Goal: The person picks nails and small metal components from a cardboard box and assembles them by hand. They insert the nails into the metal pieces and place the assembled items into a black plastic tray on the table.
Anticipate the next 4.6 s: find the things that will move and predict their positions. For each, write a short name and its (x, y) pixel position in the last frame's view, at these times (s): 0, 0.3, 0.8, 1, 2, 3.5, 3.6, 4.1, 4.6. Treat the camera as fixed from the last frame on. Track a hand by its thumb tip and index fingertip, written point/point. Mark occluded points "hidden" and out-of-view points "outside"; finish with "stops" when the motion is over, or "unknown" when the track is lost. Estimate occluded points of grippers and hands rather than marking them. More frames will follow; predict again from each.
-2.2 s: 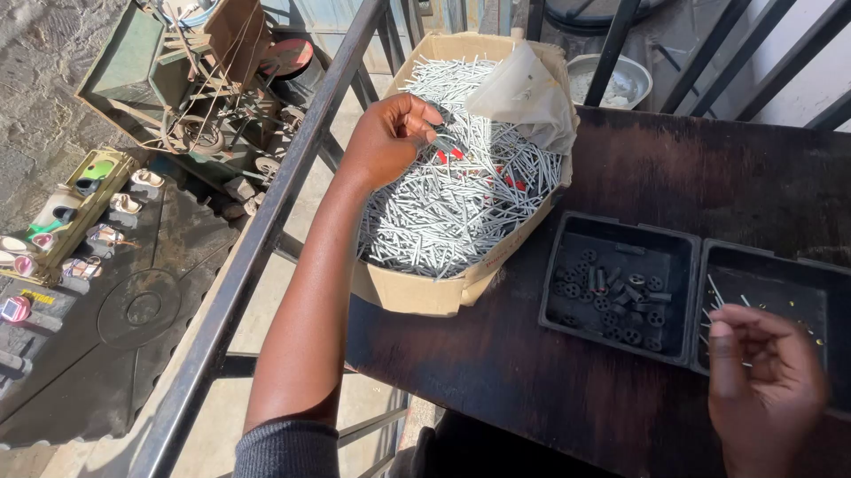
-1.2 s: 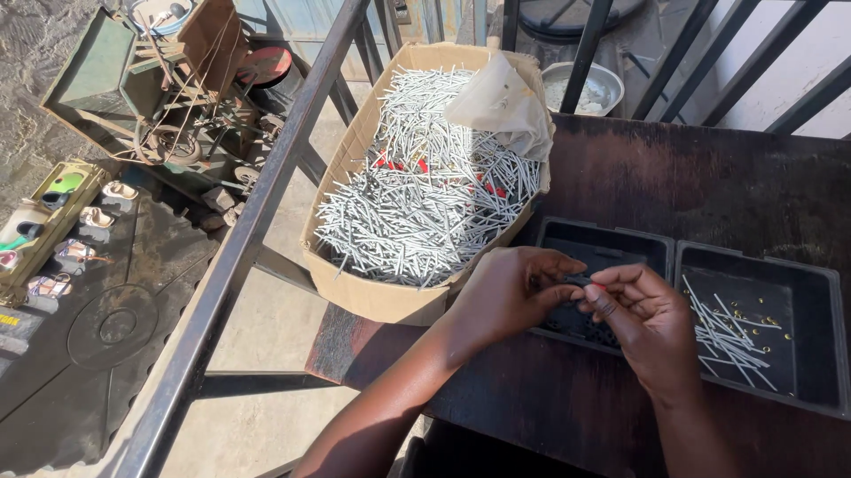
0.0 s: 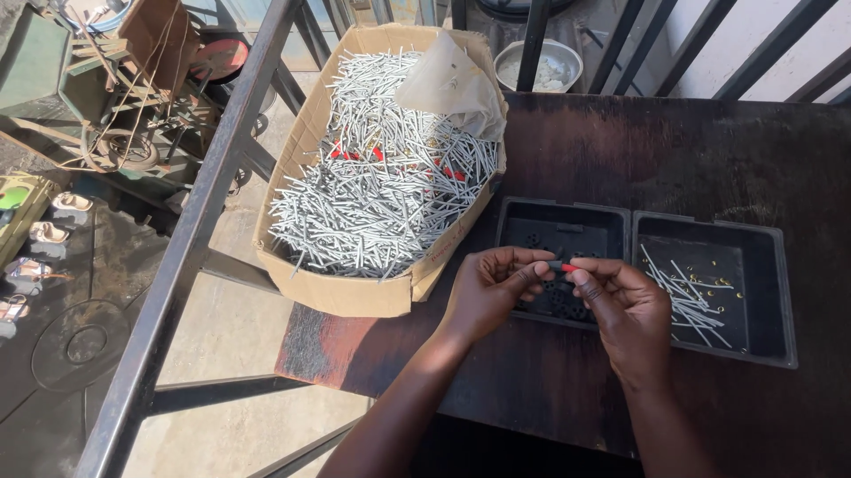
small black and red plastic connector: (560, 267) (570, 270) (573, 267) (571, 269) (623, 262) (385, 162) hidden hidden hidden
left hand: (544, 263)/(551, 255) (553, 269)/(558, 264) (559, 266)/(565, 264) (562, 268)/(564, 263) (542, 273)/(552, 255) (383, 169)/(390, 150) (341, 155)/(356, 131) (338, 201)/(345, 197) (338, 203)/(345, 174)
right hand: (576, 273)/(575, 260) (587, 278)/(584, 264) (592, 266)/(587, 256) (582, 267)/(580, 260) (626, 268)/(632, 255) (421, 178)/(403, 170) (419, 146)/(405, 140) (364, 125)/(332, 142) (405, 155)/(389, 163)

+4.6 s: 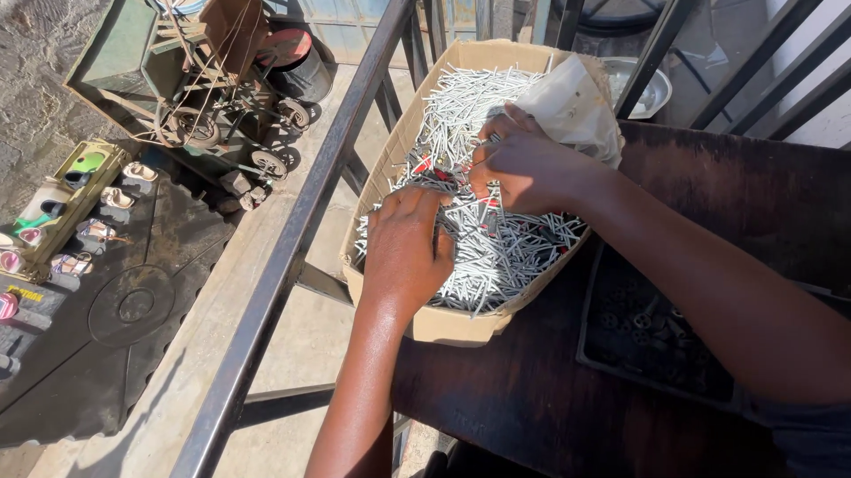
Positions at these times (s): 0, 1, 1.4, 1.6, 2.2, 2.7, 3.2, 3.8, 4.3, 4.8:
left hand: (438, 232)/(449, 203) (457, 221)/(463, 214) (459, 217)/(476, 216) (457, 217)/(472, 220) (460, 232)/(474, 222) (458, 244)/(467, 231) (455, 245)/(466, 230) (456, 244)/(465, 230) (458, 246)/(467, 231) (461, 239)/(470, 226)
right hand: (507, 185)/(485, 190) (542, 196)/(524, 212) (549, 177)/(510, 179) (552, 173)/(507, 164) (490, 154)/(449, 148) (453, 141)/(426, 140) (465, 136)/(447, 146) (438, 143)/(442, 118) (447, 141)/(444, 118) (456, 161)/(451, 168)

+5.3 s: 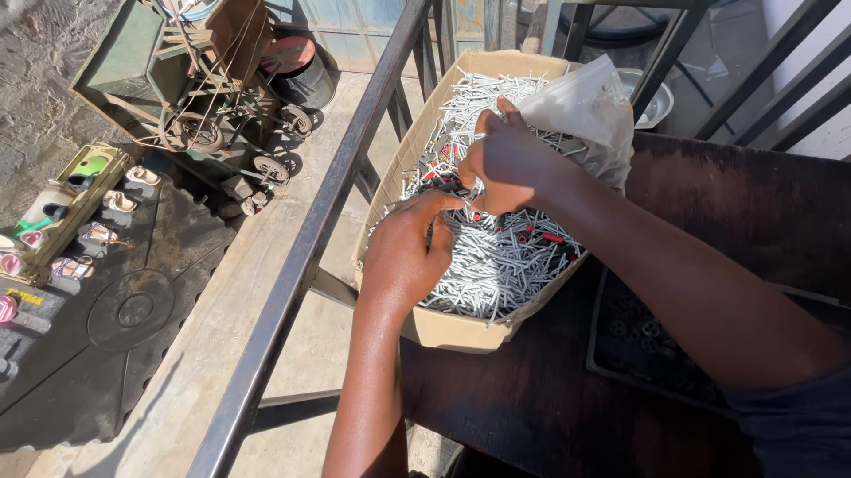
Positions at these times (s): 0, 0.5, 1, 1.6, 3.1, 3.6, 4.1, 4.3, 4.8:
small black plastic sleeve: hidden hidden hidden (652, 333) (806, 409) (817, 377) (728, 323) (736, 326) (755, 333)
left hand: (439, 222)/(461, 199) (425, 193)/(435, 182) (453, 206)/(458, 170) (427, 128)/(434, 116) (437, 141)/(442, 128) (665, 355)/(687, 336) (644, 337)/(664, 322) (658, 323)/(677, 307) (673, 316)/(697, 301)
right hand: (473, 206)/(472, 189) (486, 206)/(482, 192) (517, 176)/(510, 165) (621, 269)/(594, 280) (830, 352)/(796, 345) (817, 384)/(798, 364) (725, 329)/(708, 310) (687, 352)/(701, 339) (760, 350)/(772, 333)

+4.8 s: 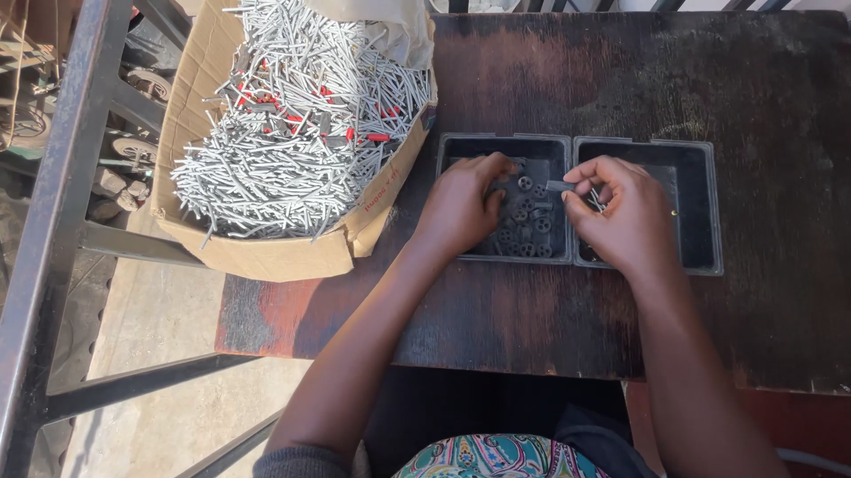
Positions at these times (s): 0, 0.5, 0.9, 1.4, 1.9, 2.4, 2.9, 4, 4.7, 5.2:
left hand: (499, 190)/(513, 170) (304, 106)/(325, 101) (354, 201)/(339, 199) (339, 199)/(333, 205) (339, 199)/(333, 207) (332, 203)/(330, 203) (332, 201)/(329, 202) (331, 199)/(326, 204) (334, 200)/(328, 206) (335, 193)/(331, 203)
right hand: (566, 200)/(571, 182) (505, 184)/(501, 155) (357, 124)/(347, 119) (350, 127)/(357, 113) (346, 106)/(354, 88) (217, 0)/(195, 6) (259, 98)/(257, 85) (342, 105)/(312, 99) (278, 77)/(277, 70) (374, 120)/(382, 109)

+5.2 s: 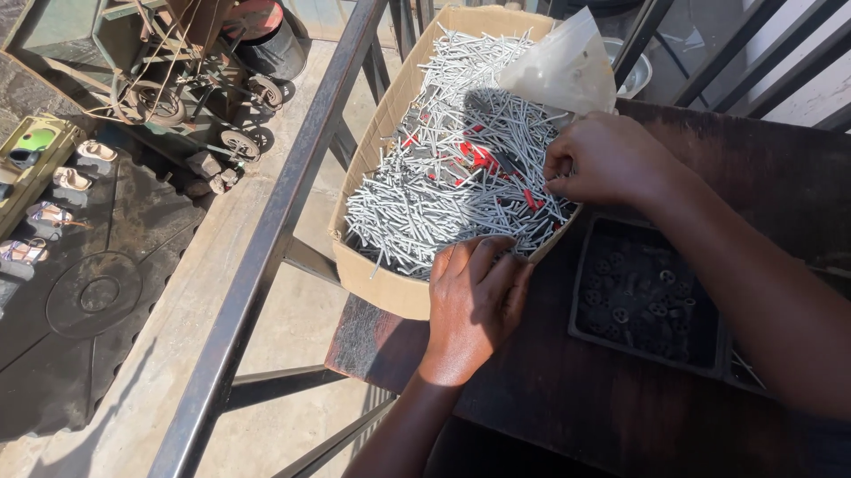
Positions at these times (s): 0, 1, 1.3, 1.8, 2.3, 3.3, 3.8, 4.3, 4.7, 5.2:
translucent white plastic bag: (565, 70) (565, 70) (565, 70) (565, 70) (575, 47) (576, 70) (584, 39) (581, 53) stops
right hand: (549, 188)/(558, 179) (524, 149)/(515, 126) (529, 188)/(530, 152) (527, 132)/(539, 130) (519, 96)/(542, 102) (475, 105)/(492, 109) (511, 82)/(543, 92) (496, 90)/(508, 95) (503, 93)/(509, 111) (497, 105)/(532, 111)

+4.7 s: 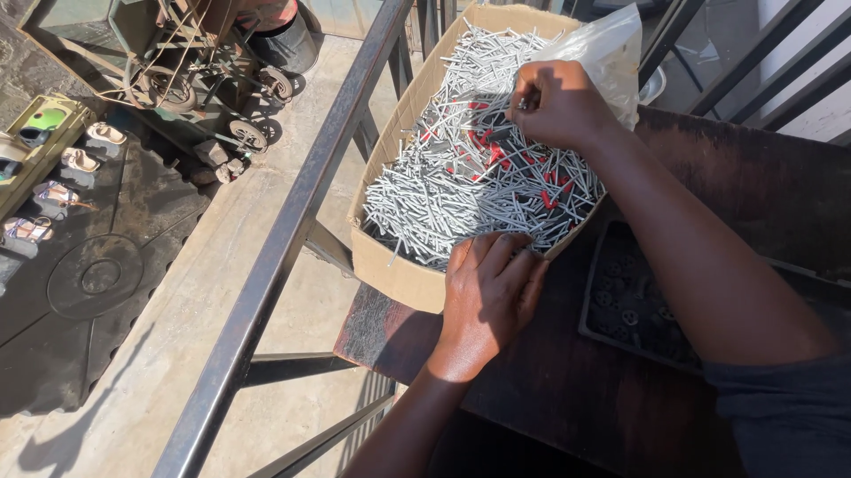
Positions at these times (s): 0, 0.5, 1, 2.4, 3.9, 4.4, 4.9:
left hand: (544, 261)/(533, 262) (550, 261)/(539, 263) (531, 203)/(529, 199) (485, 133)/(486, 124) (668, 290)/(665, 280) (578, 251)/(556, 251) (583, 250)/(558, 256)
right hand: (524, 92)/(530, 110) (517, 104)/(551, 112) (552, 181)/(544, 137) (848, 447)/(850, 430) (673, 333)/(680, 304) (582, 180)/(595, 185) (611, 159)/(612, 157)

